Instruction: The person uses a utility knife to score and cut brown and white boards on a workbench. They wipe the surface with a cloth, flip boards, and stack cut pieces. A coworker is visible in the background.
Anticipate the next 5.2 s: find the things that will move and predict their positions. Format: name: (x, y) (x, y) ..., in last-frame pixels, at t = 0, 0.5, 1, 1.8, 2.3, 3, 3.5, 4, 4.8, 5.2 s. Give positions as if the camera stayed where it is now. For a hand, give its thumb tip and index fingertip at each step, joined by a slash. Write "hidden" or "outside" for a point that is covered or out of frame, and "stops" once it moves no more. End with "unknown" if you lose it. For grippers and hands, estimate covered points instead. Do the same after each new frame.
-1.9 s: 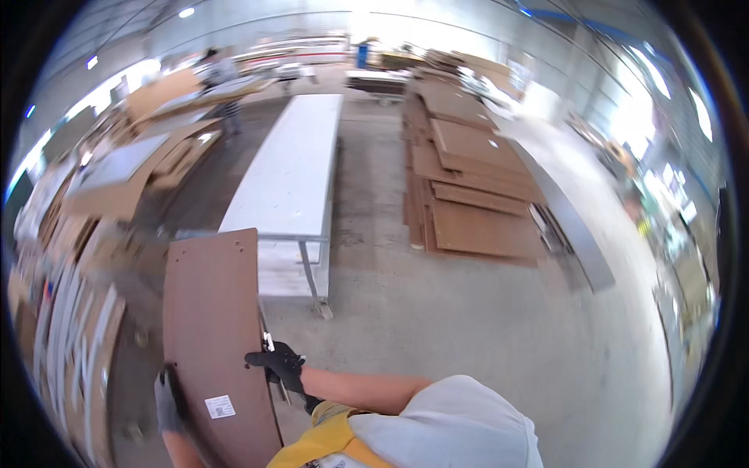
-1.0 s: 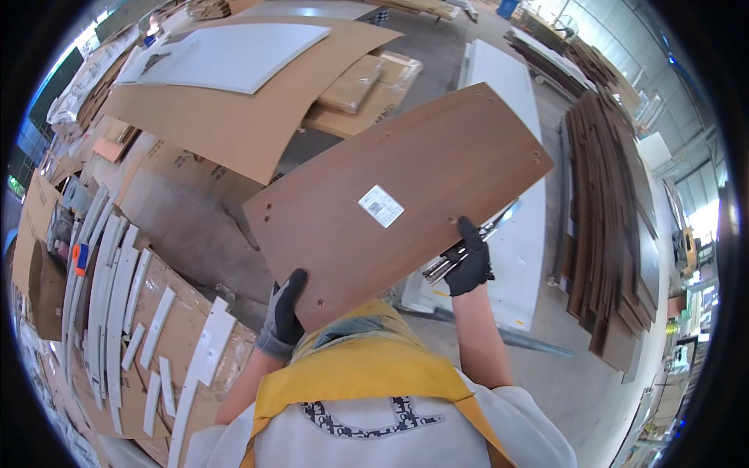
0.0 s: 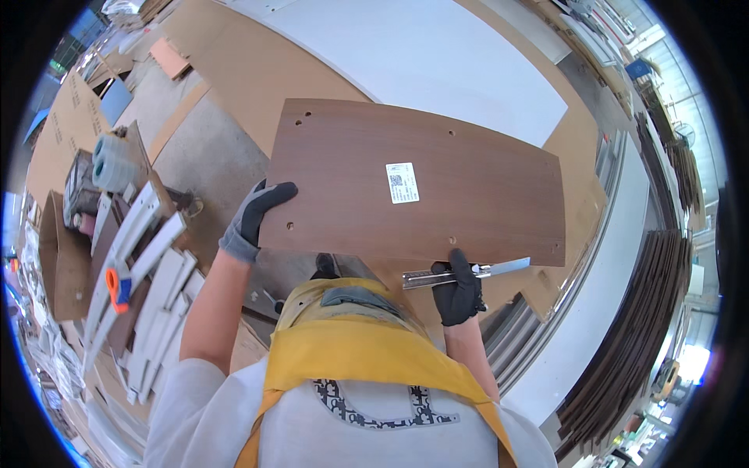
brown wooden panel: (419, 187) (394, 116) (380, 84) stops
utility knife: (466, 273) (405, 174) (372, 130) (458, 195) (471, 208) (498, 126) (481, 144) (440, 187) (312, 75) (359, 98)
gray-brown cloth rag: outside outside outside (368, 21) (393, 131) (346, 43) (345, 42) (350, 43) (307, 29) (326, 19)
left hand: (291, 187)/(301, 177) (283, 68)/(293, 78) outside (363, 37)/(375, 13) (373, 150)/(402, 143) (339, 42)/(352, 27) (342, 46)/(356, 28) (343, 44)/(358, 28) (303, 25)/(314, 15) (324, 10)/(338, 3)
right hand: (451, 257)/(461, 246) (380, 168)/(386, 158) (366, 113)/(373, 118) (449, 181)/(455, 189) (492, 200)/(487, 196) (497, 119)/(489, 114) (479, 140)/(471, 133) (446, 178)/(441, 173) (310, 73)/(325, 69) (237, 99)/(248, 99)

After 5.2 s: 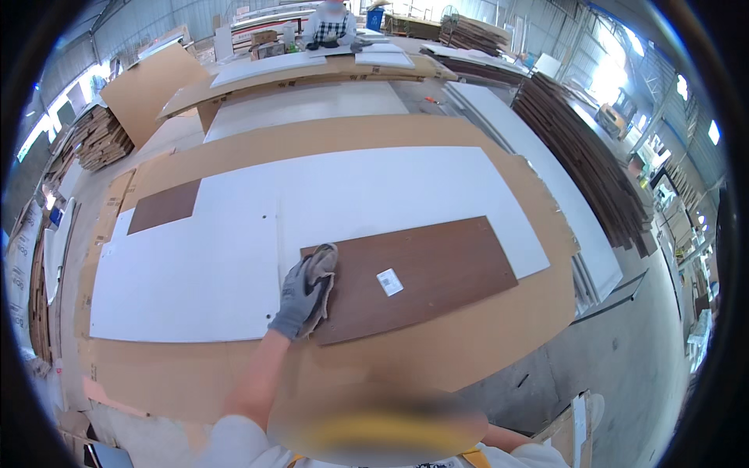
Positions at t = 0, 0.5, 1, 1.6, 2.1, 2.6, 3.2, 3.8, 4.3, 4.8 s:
utility knife: (443, 309) (510, 278) (494, 251) (473, 281) (487, 292) (472, 307) (477, 288) (468, 290) (472, 287) (476, 284)
gray-brown cloth rag: (321, 281) (462, 312) (366, 346) (228, 323) stops
left hand: (324, 278)/(313, 258) (469, 324)/(481, 301) (357, 360)/(366, 334) (310, 327)/(298, 342) (333, 323)/(334, 329) (348, 324)/(341, 293) (368, 312)/(360, 287) (360, 316)/(352, 288) (355, 337)/(348, 310) (393, 324)/(382, 296)
right hand: (390, 407)/(379, 397) (513, 280)/(505, 283) (488, 243)/(492, 244) (462, 285)/(465, 288) (475, 293)/(477, 296) (458, 309)/(466, 303) (464, 290)/(470, 288) (460, 286)/(461, 290) (460, 288)/(465, 288) (463, 287)/(467, 288)

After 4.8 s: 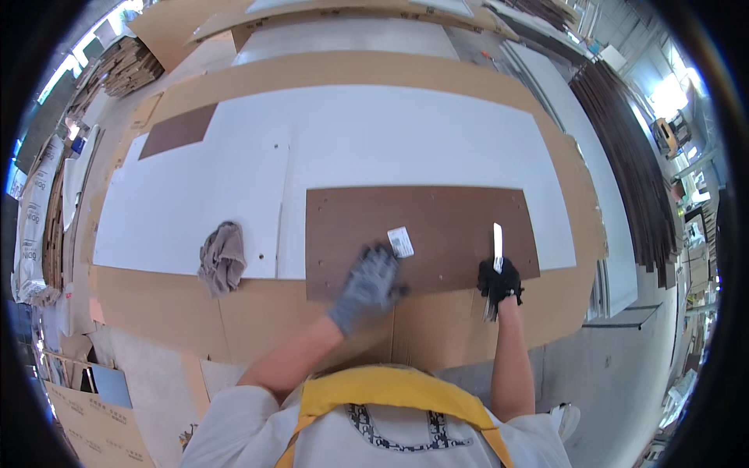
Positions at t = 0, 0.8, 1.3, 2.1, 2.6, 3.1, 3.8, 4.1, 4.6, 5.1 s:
utility knife: (497, 264) (494, 267) (526, 230) (405, 213) (355, 215) (374, 295) (367, 225) (355, 313) (500, 297) (348, 355)
left hand: (399, 286)/(394, 253) (373, 324)/(381, 295) (312, 304)/(297, 278) (319, 305)/(310, 280) (300, 295)/(321, 289) (304, 300)/(323, 299) (275, 261)/(277, 244) (317, 196)/(319, 175) (306, 377)/(315, 362) (269, 329)/(278, 306)
right hand: (482, 263)/(487, 266) (485, 264)/(487, 265) (522, 218)/(530, 222) (400, 211)/(409, 199) (348, 220)/(351, 203) (365, 295)/(350, 276) (365, 233)/(365, 215) (348, 307)/(353, 292) (498, 289)/(505, 274) (343, 361)/(343, 350)

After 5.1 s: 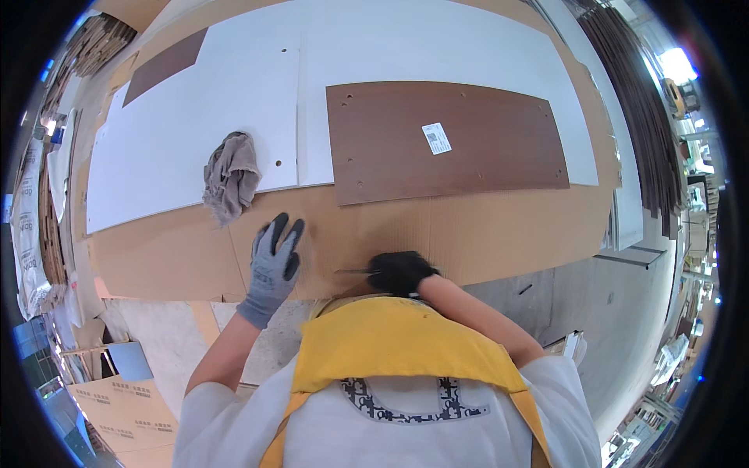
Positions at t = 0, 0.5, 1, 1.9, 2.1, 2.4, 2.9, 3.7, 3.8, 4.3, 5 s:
brown wooden panel: (451, 138) (467, 146) (416, 138) (419, 151) (430, 146) (442, 147) (434, 144) stops
utility knife: (377, 271) (526, 235) (476, 202) (486, 195) (483, 203) (479, 212) (482, 212) (516, 90) (507, 69) (498, 56) (499, 61)
gray-brown cloth rag: (231, 175) (231, 175) (231, 175) (382, 236) (404, 157) (450, 58) (430, 214) (434, 145) stops
left hand: (289, 252)/(299, 221) (366, 213)/(386, 180) (314, 187)/(312, 186) (372, 222)/(339, 192) (401, 131)/(375, 100) (452, 44)/(439, 23) (427, 191)/(447, 179) (436, 161)/(453, 140) (428, 142)/(442, 118) stops
right hand: (373, 279)/(371, 267) (526, 215)/(526, 217) (461, 193)/(462, 191) (473, 188)/(483, 168) (470, 199)/(474, 188) (467, 207)/(469, 202) (467, 216)/(478, 198) (516, 95)/(508, 84) (504, 69)/(494, 62) (500, 56)/(487, 50) (500, 53)/(487, 50)

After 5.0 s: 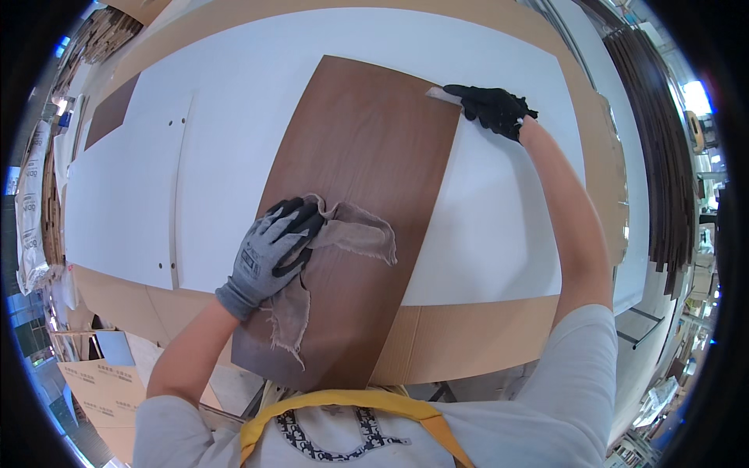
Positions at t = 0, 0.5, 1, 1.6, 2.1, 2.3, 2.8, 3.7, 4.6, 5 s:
brown wooden panel: (349, 213) (349, 213) (349, 213) (349, 213) (349, 213) (349, 213) (365, 238) (371, 224) (364, 223) (364, 235)
utility knife: (466, 102) (462, 126) (402, 348) (328, 382) (268, 386) (302, 444) (435, 181) (423, 113) (348, 81) (321, 293)
gray-brown cloth rag: (318, 243) (321, 248) (324, 252) (333, 245) (327, 275) (280, 400) (255, 359) (266, 355) (266, 361) (256, 371)
left hand: (299, 251)/(318, 216) (303, 245)/(321, 212) (314, 232)/(328, 204) (325, 220)/(335, 193) (324, 267)/(337, 250) (288, 398)/(302, 404) (267, 344)/(277, 326) (276, 364)/(285, 337) (275, 369)/(284, 347) (251, 337)/(278, 347)
right hand: (469, 90)/(450, 84) (463, 133)/(443, 116) (398, 346)/(375, 329) (342, 391)/(350, 375) (266, 395)/(272, 383) (305, 450)/(302, 436) (440, 163)/(431, 181) (409, 100)/(421, 104) (346, 85)/(355, 71) (308, 295)/(319, 269)

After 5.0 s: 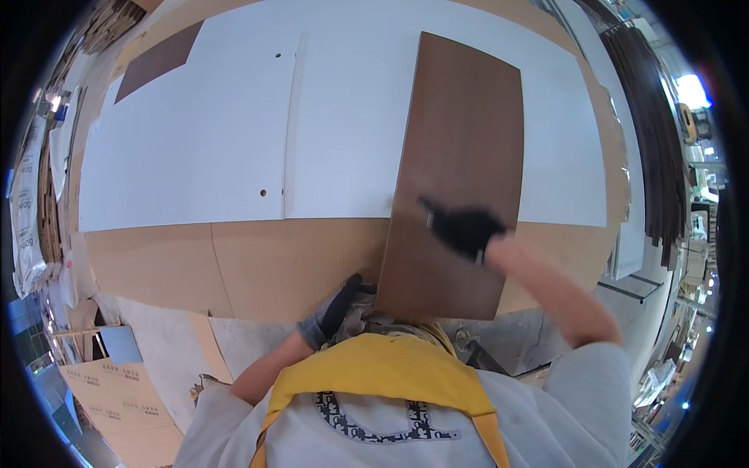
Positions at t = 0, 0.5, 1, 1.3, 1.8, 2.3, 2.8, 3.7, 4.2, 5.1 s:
brown wooden panel: (456, 175) (466, 188) (430, 199) (426, 202) (443, 159) (440, 153) (446, 156) (435, 154) stops
utility knife: (435, 219) (521, 271) (423, 286) (473, 256) (526, 216) (543, 202) (549, 220) stops
gray-brown cloth rag: (357, 316) (362, 303) (328, 291) (355, 299) (317, 247) (315, 226) (300, 244) (296, 239) (192, 168) (192, 168)
left hand: (356, 276)/(377, 287) (389, 269)/(397, 277) (332, 277)/(338, 273) (347, 283)/(359, 275) (288, 212)/(309, 218) (313, 187)/(330, 197) (283, 197)/(304, 204) (271, 199)/(297, 192) (336, 193)/(319, 143) (319, 222)/(330, 179)
right hand: (430, 219)/(427, 201) (497, 282)/(503, 278) (410, 293)/(411, 283) (457, 253)/(461, 240) (526, 200)/(524, 197) (540, 193)/(544, 193) (547, 208)/(542, 214) stops

